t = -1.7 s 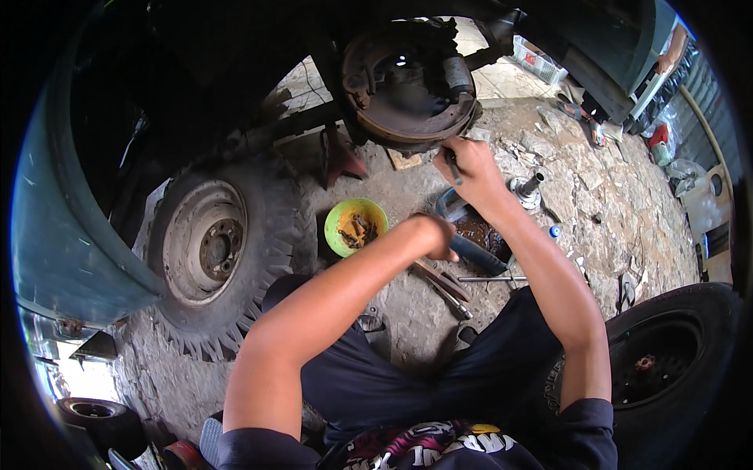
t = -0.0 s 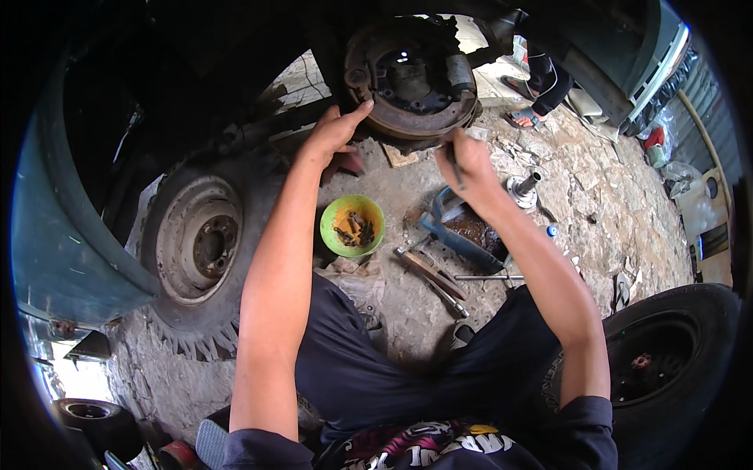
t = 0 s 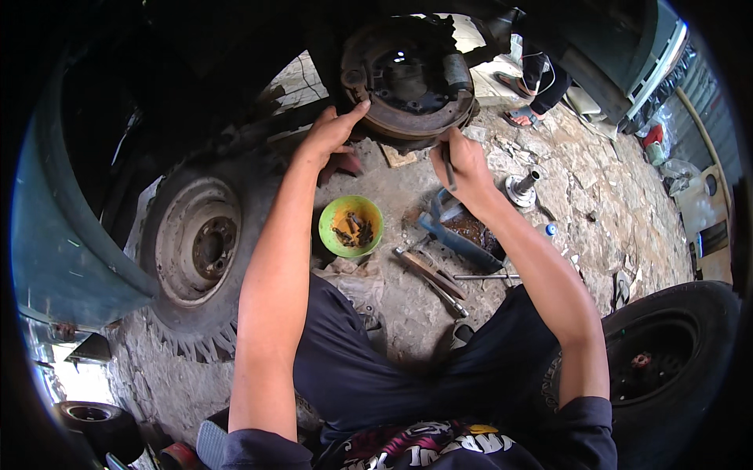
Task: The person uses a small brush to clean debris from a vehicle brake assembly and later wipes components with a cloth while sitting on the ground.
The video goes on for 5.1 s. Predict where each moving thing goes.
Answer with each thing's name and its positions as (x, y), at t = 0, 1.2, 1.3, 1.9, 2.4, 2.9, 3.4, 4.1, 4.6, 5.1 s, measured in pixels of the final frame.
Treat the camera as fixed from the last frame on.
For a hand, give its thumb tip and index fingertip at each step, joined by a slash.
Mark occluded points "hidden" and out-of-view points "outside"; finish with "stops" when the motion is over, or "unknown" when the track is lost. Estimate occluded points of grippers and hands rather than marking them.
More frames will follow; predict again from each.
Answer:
thin dark metal scraping tool: (448, 167) (453, 164) (475, 155) (465, 152) (463, 151) (464, 150) (458, 149) (487, 144) (478, 156) (463, 163)
right hand: (441, 147)/(445, 142) (433, 150)/(433, 145) (448, 146)/(448, 142) (437, 146)/(437, 141) (427, 145)/(431, 146) (431, 145)/(432, 143) (424, 143)/(423, 146) (448, 135)/(442, 142) (431, 140)/(426, 145) (417, 143)/(414, 147)

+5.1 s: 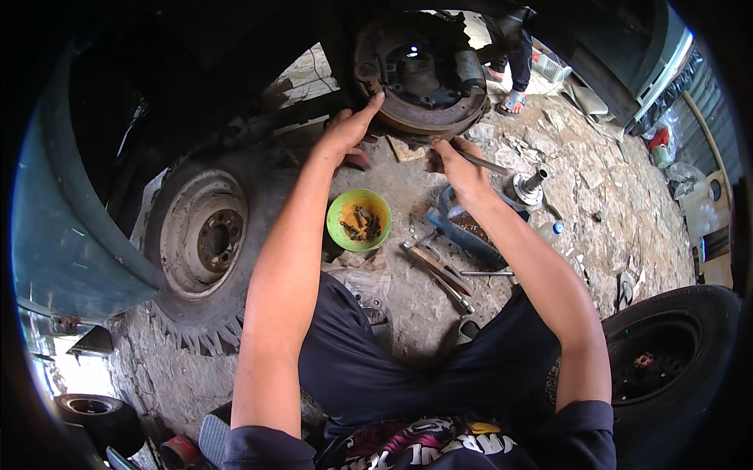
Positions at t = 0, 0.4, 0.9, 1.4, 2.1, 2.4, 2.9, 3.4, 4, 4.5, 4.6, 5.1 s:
thin dark metal scraping tool: (475, 160) (446, 158) (462, 157) (487, 153) (485, 144) (513, 135) (521, 134) (516, 136) (511, 143) (519, 136) (518, 142) (511, 145)
left hand: (384, 95)/(355, 114) (381, 93)/(364, 114) (385, 95)/(360, 114) (385, 96)/(366, 114) (382, 97)/(363, 116) (385, 96)/(365, 114) (381, 96)/(362, 115) (382, 97)/(358, 115) (377, 98)/(355, 119) (378, 98)/(353, 118) (379, 98)/(354, 118) (369, 97)/(355, 113)
right hand: (430, 138)/(427, 142) (409, 130)/(404, 136) (426, 135)/(422, 141) (445, 135)/(441, 140) (440, 132)/(435, 137) (467, 124)/(461, 131) (473, 125)/(469, 134) (481, 127)/(478, 132) (473, 133)/(474, 136) (485, 124)/(485, 126) (481, 128)/(482, 131) (476, 131)/(474, 128)

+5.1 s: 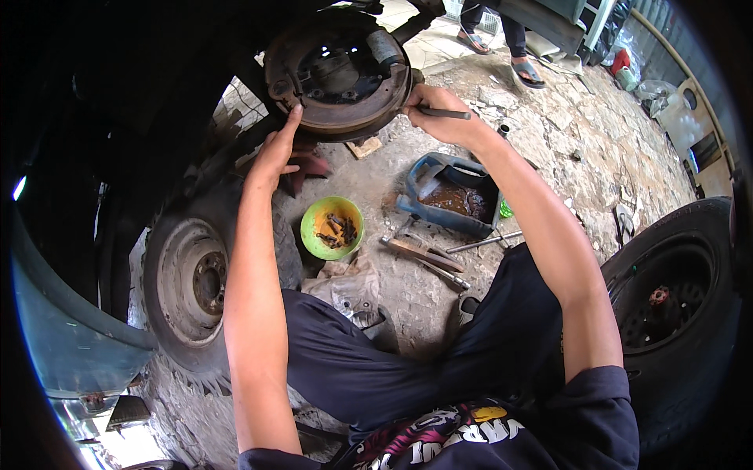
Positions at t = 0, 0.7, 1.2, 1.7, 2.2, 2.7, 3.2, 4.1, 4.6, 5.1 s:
thin dark metal scraping tool: (439, 113) (455, 100) (453, 117) (436, 280) (414, 302) stops
dirty beige cloth: (346, 286) (346, 286) (346, 286) (337, 312) (348, 285) (371, 286) (353, 275) (372, 258) (390, 248) (396, 201)
left hand: (294, 110)/(293, 128) (299, 105)/(299, 126) (363, 210)/(359, 194) (354, 293)/(353, 282) (368, 249)/(367, 258) (373, 268)/(366, 278) (330, 236)/(339, 250) (386, 211)/(386, 213) (413, 202)/(414, 206) (334, 150)/(354, 163)
right hand: (411, 107)/(409, 105) (420, 99)/(420, 96) (433, 151)/(438, 150) (449, 278)/(441, 273) (390, 278)/(388, 264) (395, 266)/(392, 253) (416, 255)/(406, 250) (392, 222)/(395, 222) (408, 199)/(412, 177) (442, 107)/(438, 100)

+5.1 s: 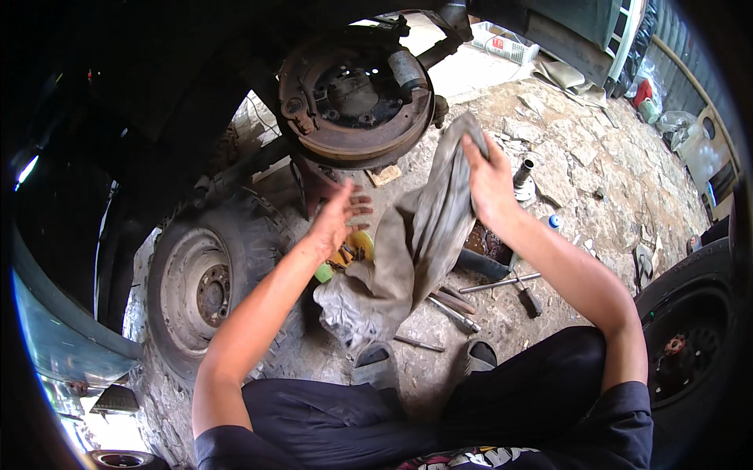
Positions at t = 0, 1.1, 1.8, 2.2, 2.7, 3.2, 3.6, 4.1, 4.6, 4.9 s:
dirty beige cloth: (406, 241) (386, 255) (388, 253) (387, 253) (376, 269) (386, 251) (389, 251) (379, 256) (374, 270) (373, 270)
left hand: (346, 178)/(367, 192) (330, 124)/(334, 134) (314, 121)/(319, 130) (316, 122)/(326, 129) (316, 123)/(328, 131) (318, 125)/(326, 133) (317, 125)/(326, 132) (317, 125)/(326, 134) (319, 123)/(330, 132) (313, 126)/(327, 136)
right hand: (464, 138)/(460, 131) (426, 160)/(428, 135) (453, 154)/(436, 135) (442, 163)/(427, 133) (389, 192)/(374, 160) (433, 150)/(439, 144) (422, 135)/(431, 145) (426, 150)/(430, 132) (399, 182)/(405, 167) (401, 183)/(392, 155)

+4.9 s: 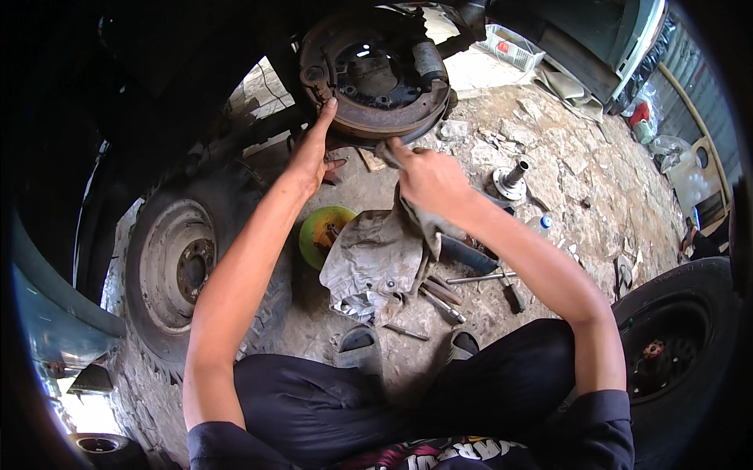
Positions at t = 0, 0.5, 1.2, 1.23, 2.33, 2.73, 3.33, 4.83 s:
dirty beige cloth: (382, 249) (384, 244) (361, 262) (360, 261) (386, 236) (377, 247) (368, 259) (393, 231)
left hand: (331, 101)/(337, 114) (340, 97)/(340, 110) (299, 100)/(348, 123) (298, 100)/(348, 124) (331, 103)/(325, 113) (333, 102)/(328, 112) (334, 101)/(341, 112) (369, 123)/(353, 130)
right hand: (409, 168)/(402, 141) (418, 159)/(431, 134) (336, 163)/(344, 152) (330, 159)/(335, 147) (440, 158)/(430, 133) (403, 169)/(381, 146) (368, 175)/(363, 133) (443, 159)/(429, 126)

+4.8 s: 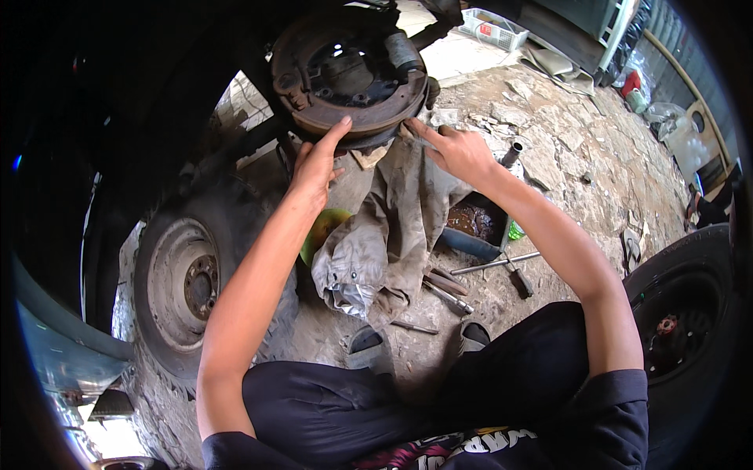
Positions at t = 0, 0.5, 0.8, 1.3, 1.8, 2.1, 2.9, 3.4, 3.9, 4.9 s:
dirty beige cloth: (386, 229) (381, 240) (375, 263) stops
round drum brake assembly with backing plate: (349, 76) (349, 76) (349, 76) (338, 85) (339, 84) (338, 80) (336, 76) (332, 54) (359, 14) (368, 97)
left hand: (346, 124)/(332, 133) (338, 125)/(315, 134) (323, 117)/(315, 127) (273, 99)/(293, 105) (277, 117)/(291, 144) (268, 110)/(288, 121) (259, 107)/(285, 96) (254, 76)/(269, 78) (249, 47)/(260, 43) (275, 49)/(258, 63)
right hand: (427, 150)/(409, 118) (407, 190)/(411, 155) (407, 222)/(410, 217) (431, 37)/(425, 59) (407, 47)/(399, 62) (411, 53)/(396, 65) (415, 44)/(400, 58) (428, 24)/(407, 40) (477, 11)/(450, 15) (503, 85)/(450, 81)

